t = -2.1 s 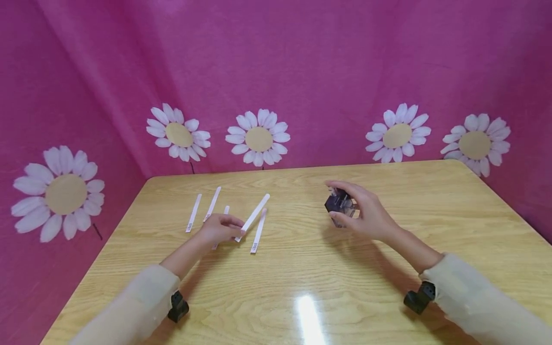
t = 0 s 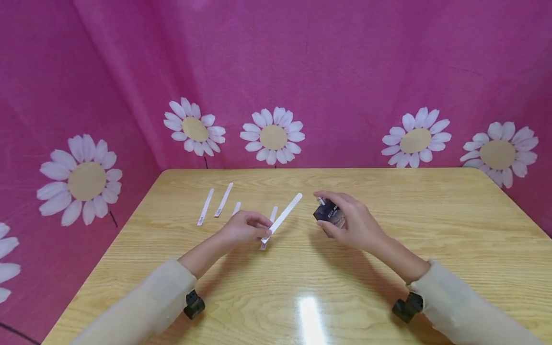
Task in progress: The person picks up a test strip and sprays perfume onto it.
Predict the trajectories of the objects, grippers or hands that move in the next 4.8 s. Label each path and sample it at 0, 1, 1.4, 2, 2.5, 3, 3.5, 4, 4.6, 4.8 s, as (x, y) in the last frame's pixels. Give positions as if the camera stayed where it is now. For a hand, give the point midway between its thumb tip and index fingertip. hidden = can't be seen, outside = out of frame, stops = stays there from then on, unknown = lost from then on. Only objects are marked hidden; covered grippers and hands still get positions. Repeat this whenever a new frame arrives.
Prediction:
dark glass perfume bottle: (330, 214) (353, 212) (355, 212) (359, 212) (362, 211) (363, 210) (363, 211) (361, 212) stops
white paper test strip: (284, 216) (258, 208) stops
white paper test strip: (269, 228) (269, 228) (269, 228) (269, 228) (269, 228) (277, 226) (280, 230) (281, 230) (285, 230) (286, 227)
left hand: (275, 227) (258, 216) (259, 213) (259, 214) (271, 231) (272, 235) (268, 234) (268, 236) (272, 236) (274, 234)
right hand: (318, 206) (340, 204) (343, 204) (346, 204) (349, 203) (350, 203) (351, 204) (348, 205) stops

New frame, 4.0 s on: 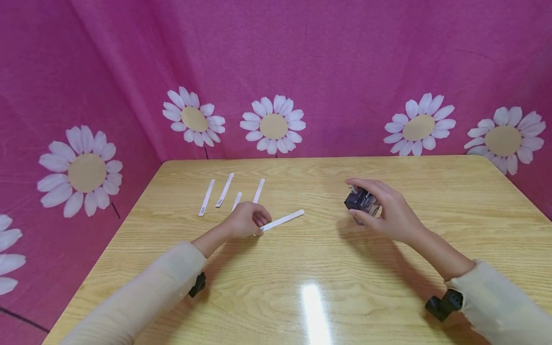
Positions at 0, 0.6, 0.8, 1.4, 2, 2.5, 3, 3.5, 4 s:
dark glass perfume bottle: (362, 202) (360, 203) (359, 203) (353, 202) (346, 204) (343, 209) (339, 209) (341, 208) (357, 204)
white paper test strip: (282, 220) (286, 221) (287, 218) (289, 213) (294, 211) (296, 213) (297, 214) (295, 214) (281, 214)
left hand: (269, 226) (273, 227) (275, 225) (278, 222) (285, 222) (290, 223) (290, 224) (289, 224) (280, 224)
right hand: (350, 195) (347, 196) (346, 196) (341, 196) (333, 198) (329, 201) (325, 203) (328, 201) (344, 197)

